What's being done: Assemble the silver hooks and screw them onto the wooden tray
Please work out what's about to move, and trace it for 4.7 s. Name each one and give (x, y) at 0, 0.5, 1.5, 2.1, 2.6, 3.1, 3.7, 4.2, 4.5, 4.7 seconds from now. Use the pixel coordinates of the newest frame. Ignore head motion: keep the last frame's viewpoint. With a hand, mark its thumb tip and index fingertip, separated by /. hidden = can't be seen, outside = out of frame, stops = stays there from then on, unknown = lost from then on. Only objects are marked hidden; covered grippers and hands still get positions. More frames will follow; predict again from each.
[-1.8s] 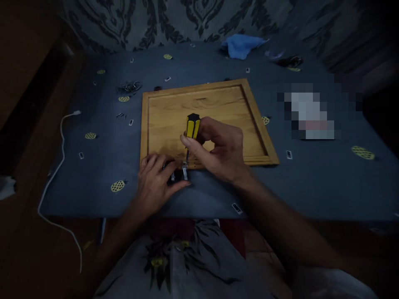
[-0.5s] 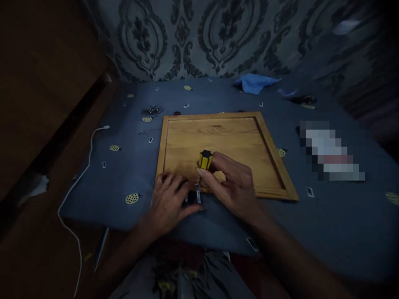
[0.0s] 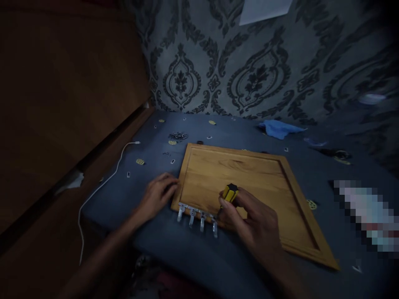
left hand: (176, 185)/(180, 183) (158, 158)/(166, 156) (160, 156)/(159, 156) (156, 158)/(155, 159) (206, 208)/(205, 209) (216, 217)/(218, 210) (218, 216)/(217, 212) (219, 217)/(218, 216) (219, 217)/(222, 220) (217, 216)/(221, 221)
right hand: (222, 198)/(224, 206) (223, 197)/(225, 209) (223, 197)/(226, 208) (221, 198)/(230, 210) (225, 200)/(230, 207) (227, 201)/(230, 207) (230, 201)/(230, 208) (226, 201)/(231, 209) stops

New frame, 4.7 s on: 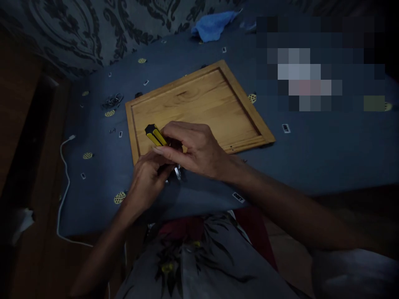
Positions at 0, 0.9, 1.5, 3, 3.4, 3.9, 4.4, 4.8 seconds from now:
left hand: (173, 162)/(179, 164) (173, 165)/(176, 166) (173, 164)/(175, 163) (179, 184)/(179, 179) (183, 186)/(188, 183) (179, 184)/(185, 176) (179, 177)/(184, 175) (178, 187)/(185, 188)

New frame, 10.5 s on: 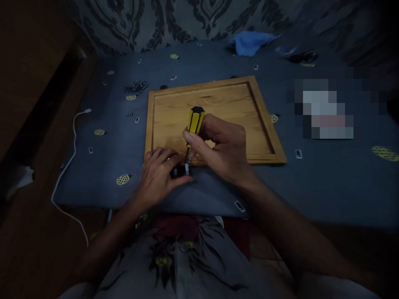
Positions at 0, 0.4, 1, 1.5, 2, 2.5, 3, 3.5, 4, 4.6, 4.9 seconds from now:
yellow and black screwdriver: (194, 127) (193, 128) (191, 131) (191, 131) (191, 133) (192, 136) (186, 139) (188, 136) (187, 133) (186, 134) (200, 122)
right hand: (180, 134)/(191, 143) (181, 134)/(192, 143) (179, 136)/(197, 146) (178, 137)/(196, 146) (175, 143)/(185, 142) (174, 148)/(188, 145) (176, 148)/(187, 148) (175, 146)/(189, 144) (177, 143)/(185, 143) (174, 143)/(192, 144) (187, 130)/(196, 133)

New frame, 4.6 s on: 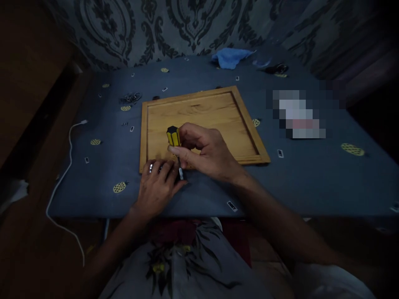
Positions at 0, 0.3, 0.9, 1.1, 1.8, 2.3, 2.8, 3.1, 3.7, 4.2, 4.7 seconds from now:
yellow and black screwdriver: (175, 141) (186, 130) (182, 134) (181, 135) (184, 134) (182, 136) (182, 136) (183, 135) (181, 137) stops
right hand: (164, 150)/(181, 149) (174, 138)/(183, 140) (169, 143)/(183, 145) (168, 144)/(183, 145) (170, 143)/(186, 145) (170, 143)/(186, 145) (170, 143)/(184, 145) (171, 142)/(184, 145) (171, 143)/(183, 145) (172, 143)/(183, 146) (172, 146)/(182, 146)

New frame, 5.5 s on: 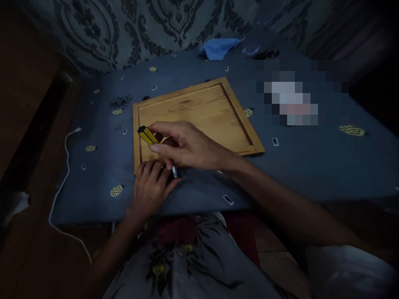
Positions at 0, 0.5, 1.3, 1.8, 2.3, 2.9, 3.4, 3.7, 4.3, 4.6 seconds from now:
left hand: (178, 175)/(172, 164) (178, 175)/(172, 162) (178, 176)/(173, 162) (179, 177)/(171, 162) (153, 142)/(151, 129) (155, 135)/(152, 138) (151, 139)/(151, 136) (157, 140)/(148, 122) (165, 144)/(158, 120) (165, 148)/(161, 120)
right hand: (149, 149)/(154, 149) (148, 148)/(155, 143) (153, 153)/(157, 145) (153, 153)/(155, 146) (153, 154)/(153, 148) (180, 165)/(176, 164) (181, 175)/(173, 170) stops

